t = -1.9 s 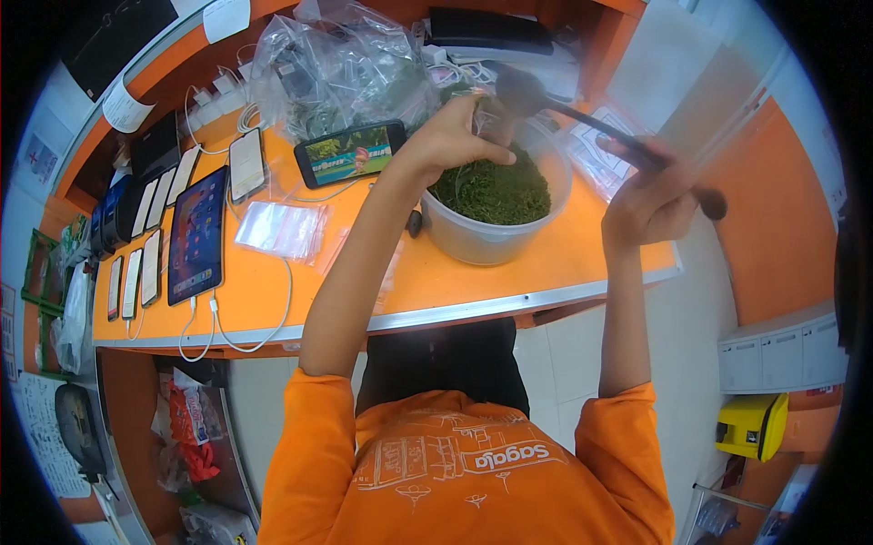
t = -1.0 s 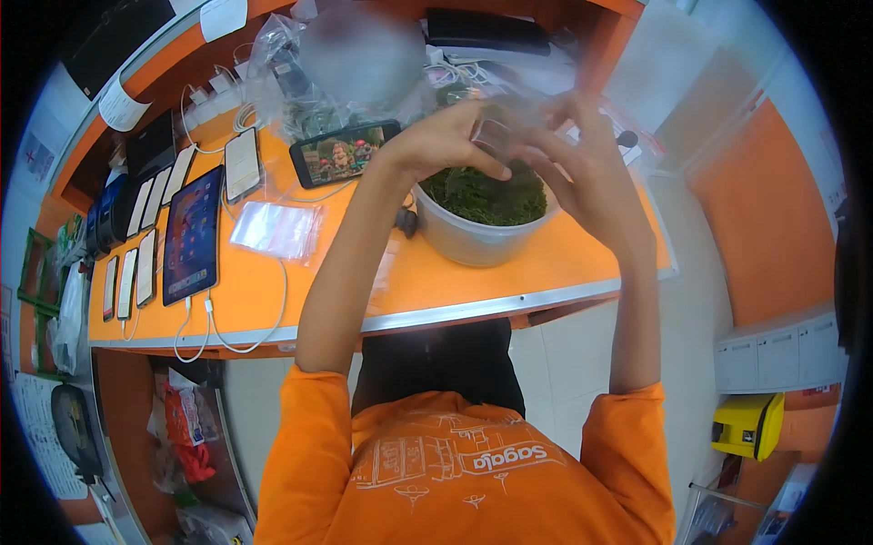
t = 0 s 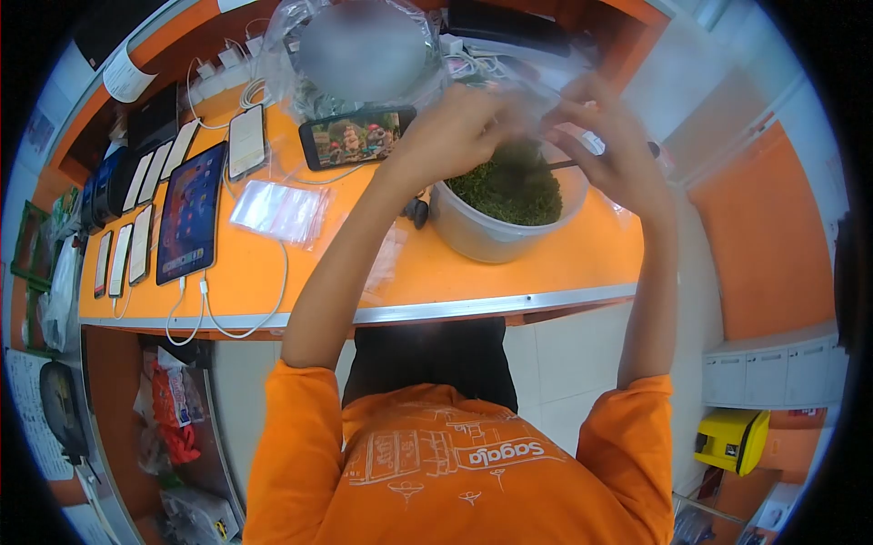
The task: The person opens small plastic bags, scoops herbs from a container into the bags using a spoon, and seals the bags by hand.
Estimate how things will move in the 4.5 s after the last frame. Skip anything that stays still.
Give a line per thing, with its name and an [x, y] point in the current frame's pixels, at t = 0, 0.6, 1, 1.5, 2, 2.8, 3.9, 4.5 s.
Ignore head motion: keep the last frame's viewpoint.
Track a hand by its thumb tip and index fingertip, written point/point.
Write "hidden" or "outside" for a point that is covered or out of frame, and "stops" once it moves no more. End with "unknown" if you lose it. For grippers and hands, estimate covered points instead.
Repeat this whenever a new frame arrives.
small clear zip bag: [521, 134] [514, 129] [503, 139] [508, 139] [513, 136] [504, 126] [516, 152] [511, 141]
left hand: [522, 135]/[513, 113] [474, 113]/[472, 105] [475, 127]/[481, 117] [465, 109]/[469, 109] [477, 112]/[478, 116] [473, 104]/[474, 104] [496, 160]/[493, 153] [490, 129]/[488, 116]
right hand: [553, 139]/[552, 121] [565, 138]/[557, 132] [527, 160]/[523, 140] [552, 158]/[557, 159] [551, 135]/[545, 122] [544, 132]/[540, 110] [537, 142]/[543, 142] [537, 133]/[543, 108]

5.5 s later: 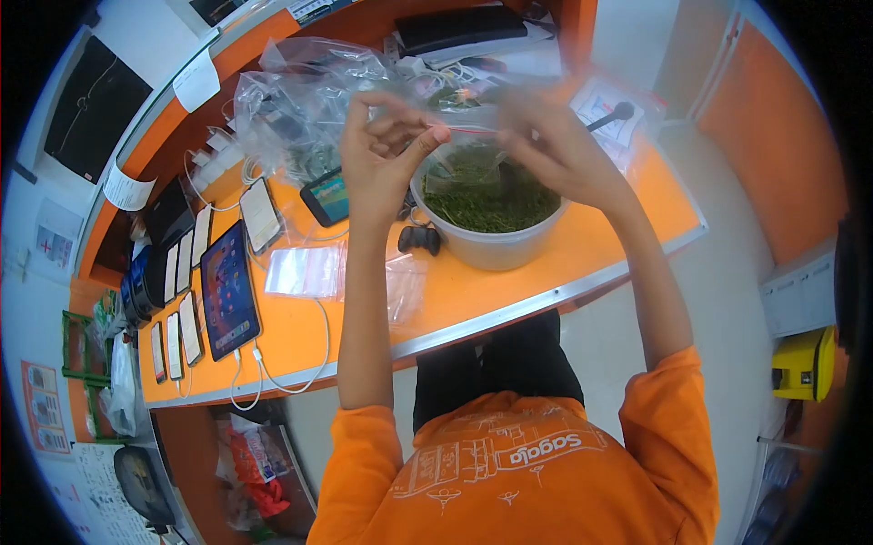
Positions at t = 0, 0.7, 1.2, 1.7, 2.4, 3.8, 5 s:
small clear zip bag: [473, 154] [480, 160] [489, 160] [482, 165] [453, 131] hidden hidden
small clear zip bag: hidden hidden hidden hidden hidden [364, 304] [411, 337]
left hand: [446, 133]/[402, 107] [465, 134]/[405, 116] [484, 143]/[430, 118] [487, 141]/[431, 128] [429, 97]/[379, 101] [361, 298]/[354, 292] [379, 357]/[351, 349]
right hand: [506, 139]/[512, 126] [503, 147]/[514, 134] [511, 150]/[518, 139] [501, 155]/[504, 139] [529, 181]/[535, 179] [416, 327]/[391, 296] [416, 356]/[416, 350]

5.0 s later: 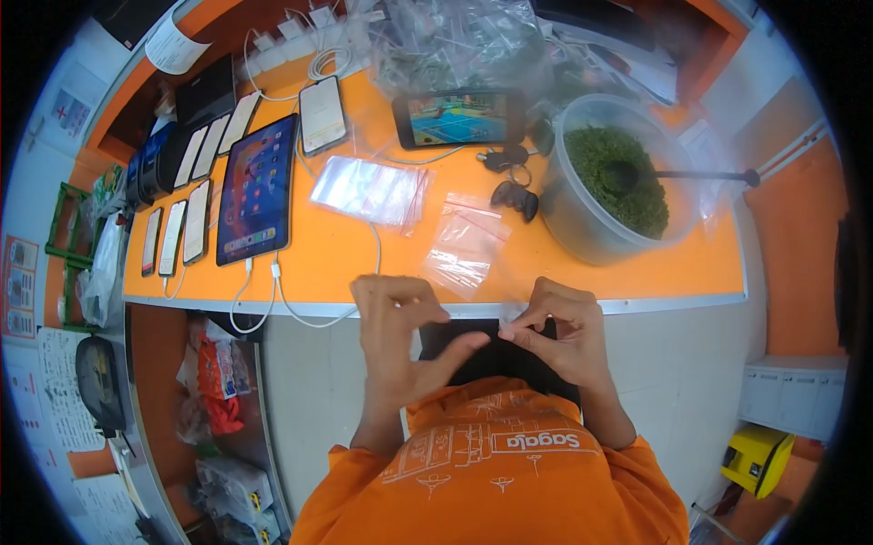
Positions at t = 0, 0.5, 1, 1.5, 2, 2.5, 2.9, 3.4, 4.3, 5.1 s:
small clear zip bag: [510, 308] [512, 320] [500, 319] [492, 316] [443, 238] hidden hidden hidden hidden hidden
small clear zip bag: [462, 253] [462, 253] [462, 253] [462, 253] [462, 253] [472, 249] [459, 256] [481, 310] [521, 341] [516, 319]
left hand: [477, 323]/[450, 306] [502, 354]/[502, 342] [495, 329]/[479, 340] [481, 298]/[463, 299] [439, 263]/[435, 261] [459, 240]/[465, 210] [449, 255]/[457, 248] [441, 326]/[424, 305] [507, 353]/[504, 353] [485, 321]/[475, 329]
right hand: [510, 332]/[511, 325] [500, 363]/[521, 365] [503, 338]/[509, 339] [509, 331]/[525, 336] [489, 338]/[506, 324] [501, 323]/[512, 300] [516, 307]/[531, 275] [501, 330]/[507, 322] [526, 365]/[530, 362] [533, 343]/[547, 341]

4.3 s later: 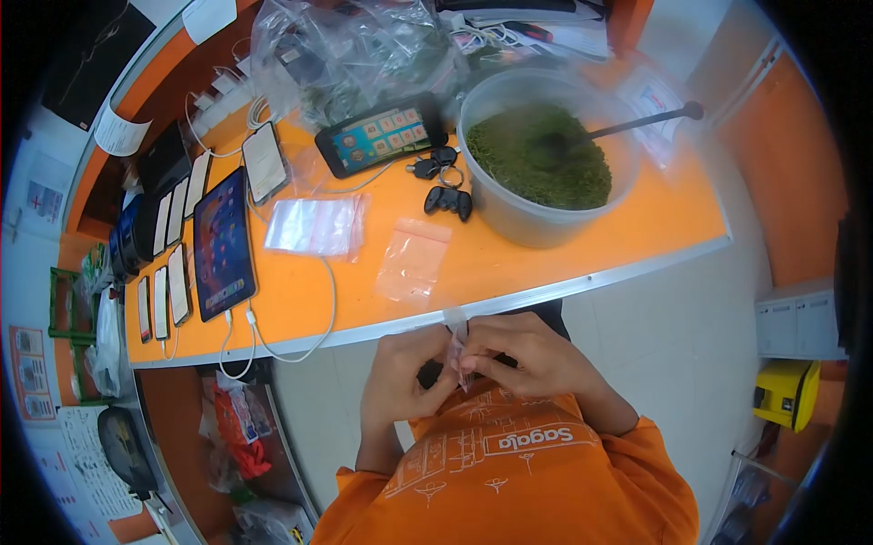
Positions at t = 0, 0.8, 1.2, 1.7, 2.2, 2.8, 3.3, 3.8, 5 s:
long black spoon: [621, 128] [621, 128] [621, 128] [621, 128] [621, 128] [603, 151] [627, 151] [626, 129] [655, 119]
small clear zip bag: [458, 346] [447, 326] [455, 332] [470, 321] [439, 311] [411, 272] [410, 276] [427, 182] [530, 109]
left hand: [455, 358]/[450, 359] [425, 332]/[414, 341] [437, 303]/[429, 298] [481, 340]/[461, 331] [494, 294]/[448, 264] [450, 251]/[410, 232] [443, 254]/[408, 240] [481, 157]/[445, 119] [577, 121]/[570, 82]
right hand: [470, 368]/[475, 364] [475, 345]/[487, 341] [477, 336]/[489, 332] [490, 312]/[506, 281] [677, 162]/[706, 153] [601, 152]/[614, 140] [656, 103]/[633, 139] [679, 96]/[653, 113] [653, 179]/[680, 133]

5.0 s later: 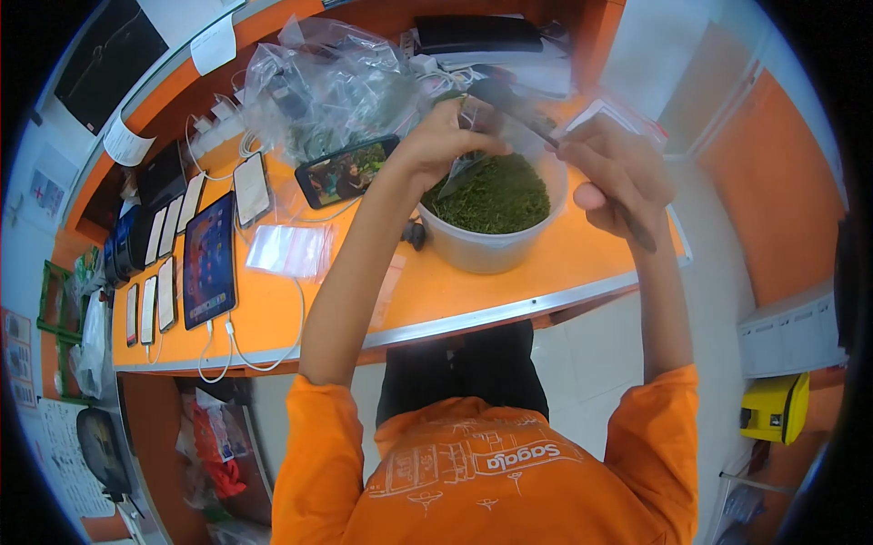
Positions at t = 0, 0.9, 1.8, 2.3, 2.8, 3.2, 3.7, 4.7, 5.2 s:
long black spoon: [559, 144] [508, 151] stops
small clear zip bag: [471, 147] [461, 152] [488, 160] [478, 165] [461, 148] [475, 153] [487, 152] [471, 149] [465, 153]
left hand: [505, 155]/[504, 121] [472, 158]/[507, 118] [494, 136]/[489, 136] [463, 140]/[458, 143] [441, 124]/[437, 125] [451, 120]/[449, 126] [465, 128]/[464, 127] [445, 126]/[450, 123] [445, 129]/[450, 125]
right hand: [547, 195]/[566, 151] [552, 122]/[580, 80] [509, 129]/[515, 130] [496, 141]/[498, 138] [504, 162]/[503, 150] [513, 154]/[519, 157] [517, 124]/[529, 127] [517, 134]/[517, 133] [503, 155]/[508, 150]

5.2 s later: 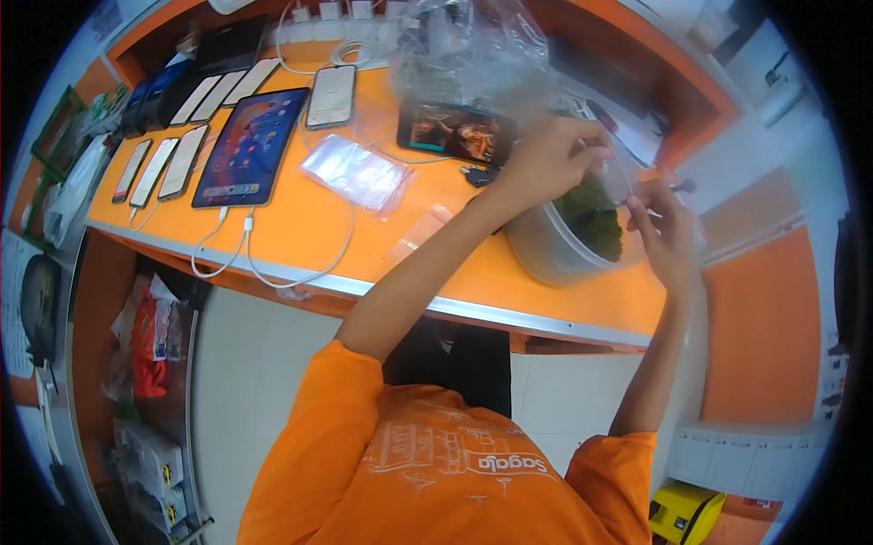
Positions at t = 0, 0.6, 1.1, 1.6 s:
left hand: [603, 153]/[605, 151] [610, 159]/[605, 155] [613, 154]/[605, 148] [621, 167]/[620, 160]

